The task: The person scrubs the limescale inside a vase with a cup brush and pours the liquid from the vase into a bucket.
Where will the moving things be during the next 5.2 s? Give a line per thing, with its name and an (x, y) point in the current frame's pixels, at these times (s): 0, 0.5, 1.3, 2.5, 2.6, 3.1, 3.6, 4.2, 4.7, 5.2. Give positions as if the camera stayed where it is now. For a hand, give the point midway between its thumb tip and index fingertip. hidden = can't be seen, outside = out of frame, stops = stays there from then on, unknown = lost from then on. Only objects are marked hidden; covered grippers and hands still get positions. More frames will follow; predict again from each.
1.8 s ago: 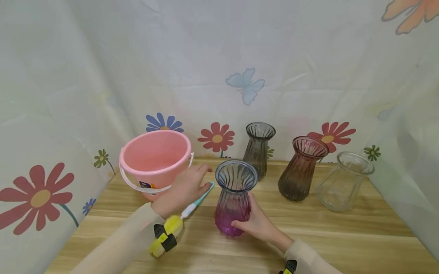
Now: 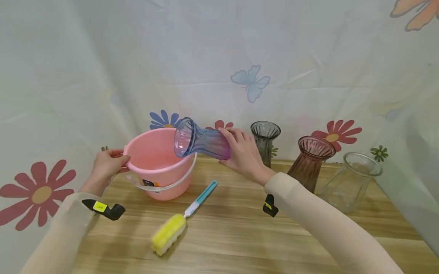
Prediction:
blue and purple glass vase: (206, 142) (206, 124) (208, 124) (224, 163) (227, 166) (232, 168) (231, 161) (229, 158) stops
left hand: (133, 152) (134, 153) (133, 153) (222, 170) (226, 173) (231, 174) (230, 168) (228, 163) (226, 165) (224, 178)
right hand: (223, 146) (207, 128) (212, 127) (230, 166) (232, 169) (237, 169) (238, 163) (236, 159) (241, 158) (270, 148)

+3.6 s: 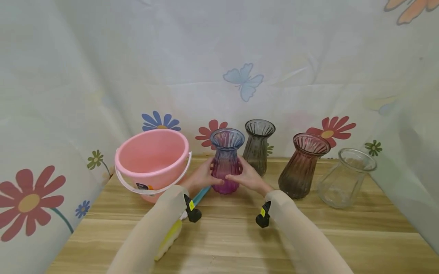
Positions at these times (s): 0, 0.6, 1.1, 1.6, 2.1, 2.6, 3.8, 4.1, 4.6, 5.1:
smoky gray glass vase: (256, 148) (256, 148) (256, 148) (256, 148) (255, 149) (257, 153) (241, 192) (236, 197) stops
left hand: (225, 168) (223, 163) (221, 165) (220, 179) (225, 183) (231, 183) (240, 187) (236, 192) (235, 194) (217, 187)
right hand: (233, 163) (231, 159) (236, 158) (266, 146) (261, 144) (261, 147) (245, 185) (240, 189) (241, 191) (243, 200)

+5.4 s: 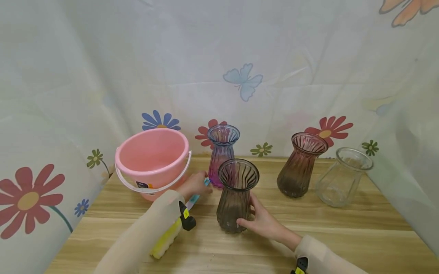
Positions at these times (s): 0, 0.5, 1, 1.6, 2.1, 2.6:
yellow sponge cup brush with teal handle: (182, 215) (184, 213) (180, 212) (189, 192) (194, 159) (211, 120)
left hand: (213, 183) (211, 182) (214, 180) (214, 147) (205, 109) (212, 43)

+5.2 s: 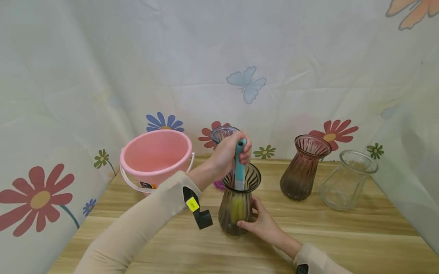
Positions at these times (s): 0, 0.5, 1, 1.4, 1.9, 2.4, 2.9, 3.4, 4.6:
yellow sponge cup brush with teal handle: (239, 185) (239, 193) (238, 191) (235, 172) (238, 180) (240, 194) (239, 194) (235, 169) (240, 195)
left hand: (249, 143) (248, 153) (247, 149) (241, 123) (248, 132) (253, 152) (249, 151) (242, 118) (251, 157)

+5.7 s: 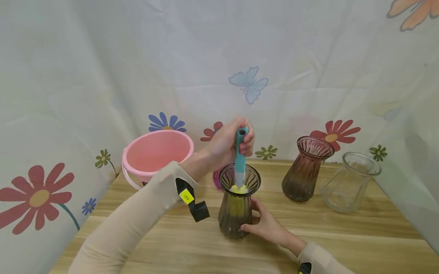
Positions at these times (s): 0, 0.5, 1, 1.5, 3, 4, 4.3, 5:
yellow sponge cup brush with teal handle: (240, 178) (241, 195) (241, 196) (239, 172) (241, 194) (240, 182) (242, 195) (240, 194)
left hand: (249, 132) (254, 157) (252, 155) (249, 126) (251, 152) (248, 135) (252, 153) (248, 150)

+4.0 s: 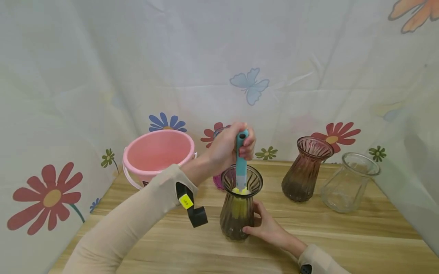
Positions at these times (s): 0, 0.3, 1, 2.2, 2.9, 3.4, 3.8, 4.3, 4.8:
yellow sponge cup brush with teal handle: (241, 182) (242, 195) (241, 194) (244, 198) (243, 188) (243, 172) (244, 191) (244, 197) (243, 186)
left hand: (249, 136) (252, 154) (249, 151) (257, 156) (254, 141) (253, 123) (253, 147) (252, 155) (251, 140)

